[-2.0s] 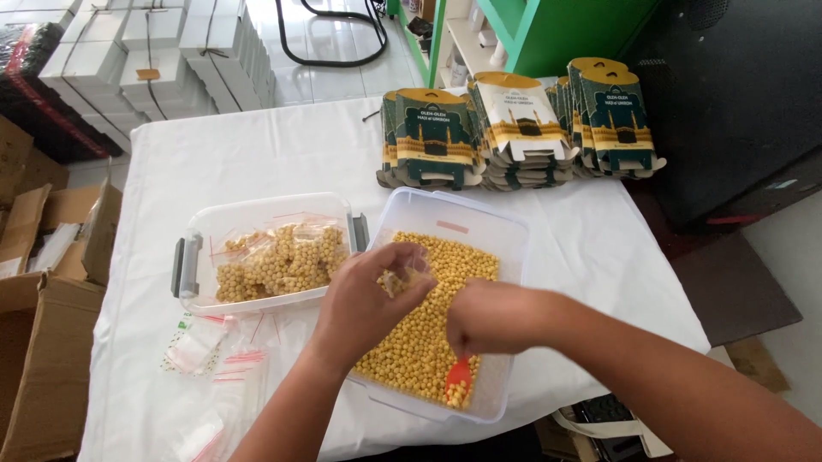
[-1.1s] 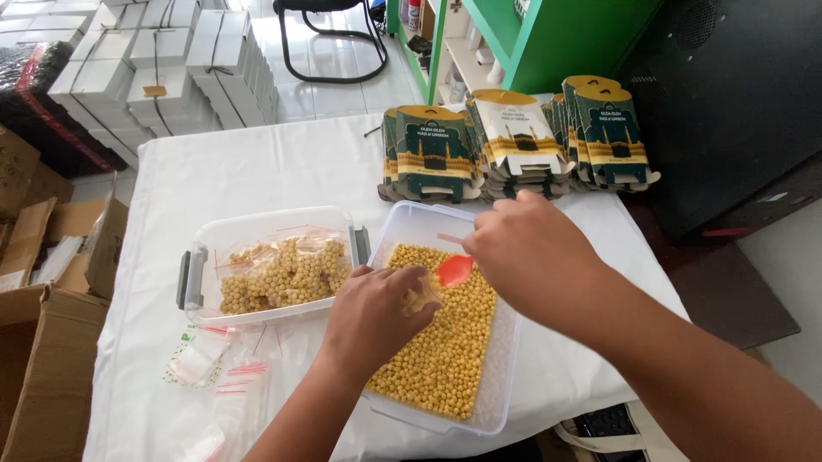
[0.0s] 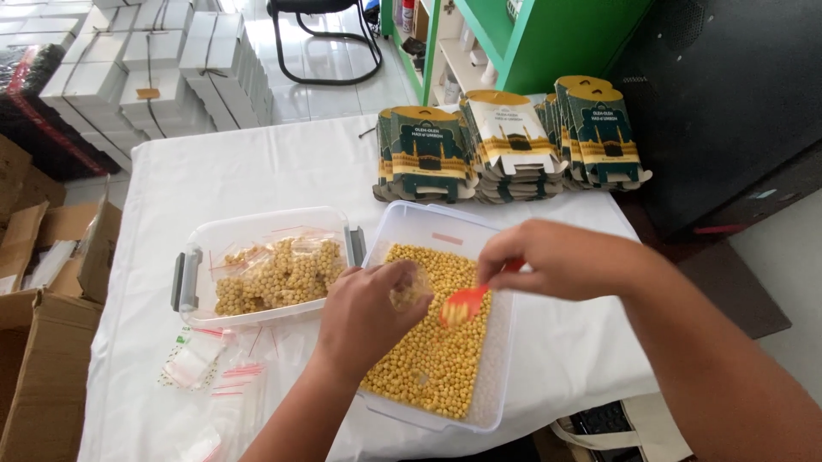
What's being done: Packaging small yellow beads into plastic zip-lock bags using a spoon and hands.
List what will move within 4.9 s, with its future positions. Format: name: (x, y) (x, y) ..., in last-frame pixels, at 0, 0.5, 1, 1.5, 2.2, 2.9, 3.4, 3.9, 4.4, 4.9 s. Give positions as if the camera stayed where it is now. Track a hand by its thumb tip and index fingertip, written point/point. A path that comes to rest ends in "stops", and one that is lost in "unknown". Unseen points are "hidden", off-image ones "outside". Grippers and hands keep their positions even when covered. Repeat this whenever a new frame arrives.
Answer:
red plastic spoon: (478, 294) (465, 266) (434, 365) stops
small clear zip-lock bag: hidden hidden hidden hidden hidden hidden hidden hidden (199, 456) (179, 458)
left hand: (429, 298)/(415, 273) (426, 295)/(412, 273) (428, 286)/(406, 266) (403, 271)/(408, 271) (408, 279)/(411, 281) (404, 268)/(404, 273) (165, 301)/(167, 298) outside (217, 453)/outside (178, 446)/outside
right hand: (489, 283)/(482, 292) (492, 262)/(494, 269) (414, 282)/(421, 284) (422, 273)/(421, 269) (418, 275)/(430, 289) (417, 268)/(425, 279) (419, 289)/(435, 300) (423, 302)/(438, 312) stops

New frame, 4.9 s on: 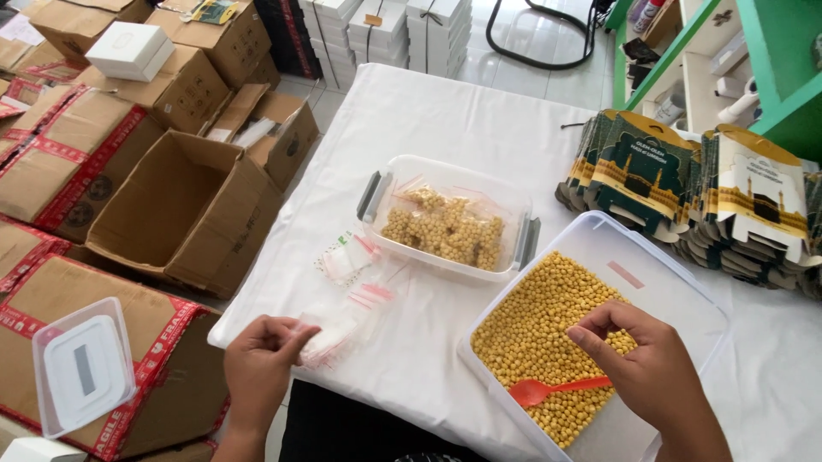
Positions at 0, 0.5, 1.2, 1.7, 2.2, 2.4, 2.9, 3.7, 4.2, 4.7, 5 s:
small clear zip-lock bag: (315, 336) (445, 319) (582, 296) (585, 320) (578, 323) (583, 326) (582, 317) (595, 319) (592, 327) stops
left hand: (317, 326)/(293, 350) (469, 302)/(494, 293) (590, 305)/(587, 287) (609, 329)/(605, 323) (584, 316)/(583, 323) (605, 335)/(604, 329) (583, 310)/(574, 318) (597, 335)/(623, 308) (595, 357)/(623, 314) (603, 343)/(616, 309) (609, 345)/(618, 322)
right hand: (574, 330)/(582, 344) (565, 344)/(575, 337) (592, 316)/(577, 320) (584, 315)/(602, 347) (572, 324)/(597, 349) (577, 318)/(601, 350) (584, 313)/(604, 346) (587, 313)/(588, 326) (601, 321)/(604, 329) (603, 317)/(610, 328) (600, 318)/(615, 333)

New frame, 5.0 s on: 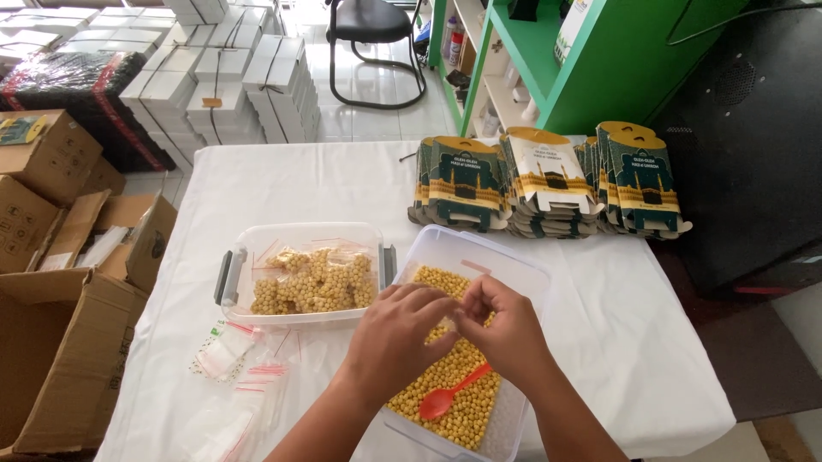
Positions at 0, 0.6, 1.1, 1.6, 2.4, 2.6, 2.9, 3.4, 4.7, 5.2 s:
red plastic spoon: (453, 391) (453, 391) (438, 380) (457, 388) (495, 290) (494, 289) (485, 326) (470, 393) (477, 350) (464, 387)
small clear zip-lock bag: (450, 322) (435, 300) (432, 290) (428, 292) (440, 315) (443, 314) (434, 306) (437, 309) (430, 305) (433, 304)
left hand: (461, 330)/(460, 308) (442, 306)/(440, 290) (445, 301)/(435, 284) (445, 301)/(435, 283) (451, 320)/(447, 301) (448, 321)/(444, 303) (450, 313)/(445, 293) (458, 323)/(448, 295) (448, 315)/(437, 290) (450, 315)/(436, 289)
right hand: (450, 310)/(464, 317) (474, 307)/(458, 318) (463, 370)/(469, 374) (471, 387)/(477, 382) (507, 282)/(514, 302) (508, 279)/(526, 300) (507, 311)/(511, 333) (482, 381)/(487, 378) (493, 333)/(502, 341) (471, 382)/(472, 380)

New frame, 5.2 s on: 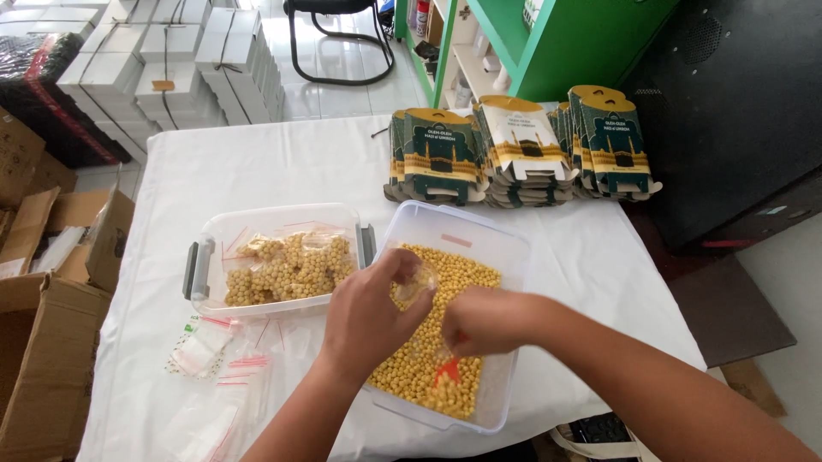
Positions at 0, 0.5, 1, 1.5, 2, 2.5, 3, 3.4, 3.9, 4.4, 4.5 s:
red plastic spoon: (451, 364) (495, 272) (477, 259) (477, 293) (452, 368) stops
small clear zip-lock bag: (414, 285) (420, 293) (425, 294) (420, 285) (423, 295) (413, 344) (420, 337) (427, 331) (438, 296) (427, 304) (427, 304)
left hand: (432, 295)/(416, 270) (430, 304)/(420, 277) (435, 306)/(423, 279) (432, 295)/(419, 270) (439, 304)/(419, 277) (424, 280)/(410, 263) (423, 282)/(416, 280) (420, 290)/(419, 288) (440, 307)/(435, 299) (424, 287)/(423, 291) (422, 287)/(423, 291)
right hand: (457, 359)/(458, 357) (501, 268)/(498, 271) (490, 253)/(491, 259) (490, 289)/(492, 291) (414, 320)/(430, 298) (433, 325)/(426, 322) (397, 352)/(381, 343) (432, 332)/(426, 334) (454, 282)/(451, 286) (442, 283)/(441, 290) (442, 284)/(439, 290)

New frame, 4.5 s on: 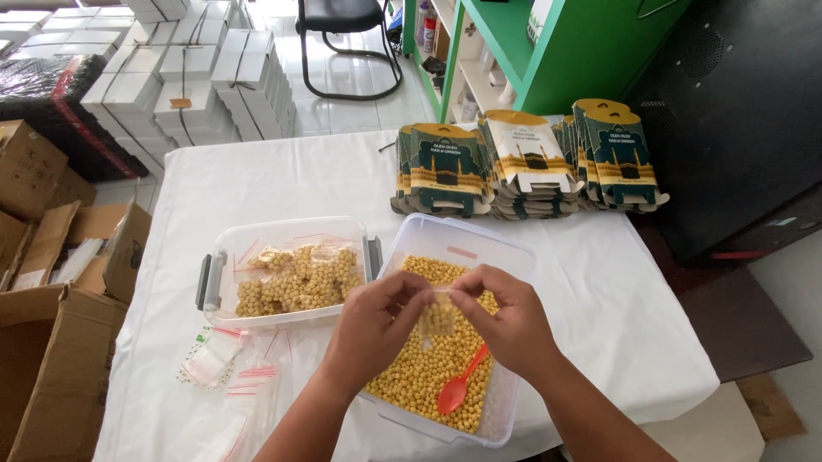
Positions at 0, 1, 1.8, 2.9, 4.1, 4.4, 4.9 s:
small clear zip-lock bag: hidden hidden hidden (185, 427) (442, 285) (443, 302) (448, 287)
left hand: (431, 296)/(433, 301) (420, 289)/(418, 293) (228, 461)/(218, 452) (186, 423)/(182, 446) (458, 308)/(449, 301) (444, 307)/(446, 324) (437, 302)/(425, 324)
right hand: (451, 294)/(448, 299) (452, 296)/(455, 307) (458, 308)/(467, 318) (446, 314)/(459, 322) (448, 303)/(460, 318) (438, 311)/(457, 325) (449, 305)/(467, 320)

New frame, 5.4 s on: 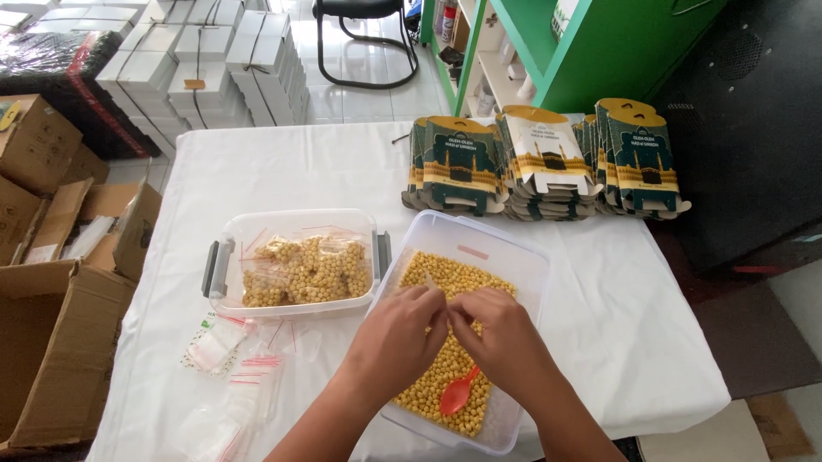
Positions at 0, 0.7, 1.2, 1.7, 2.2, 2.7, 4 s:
red plastic spoon: (466, 381) (466, 381) (466, 381) (466, 381) (484, 394) (468, 289) (465, 363)
small clear zip-lock bag: (437, 291) (455, 315) (454, 317) (458, 317) (438, 285) (431, 281) (432, 290)
left hand: (445, 310)/(438, 325) (468, 330)/(468, 293) (473, 332)/(462, 292) (466, 319)/(469, 298) (449, 299)/(447, 270) (449, 295)/(441, 266) (452, 303)/(442, 268)
right hand: (445, 315)/(445, 324) (459, 298)/(462, 319) (458, 304)/(470, 322) (462, 301)/(475, 312) (477, 358)/(490, 374) (480, 286)/(486, 292) (476, 352)/(467, 362)

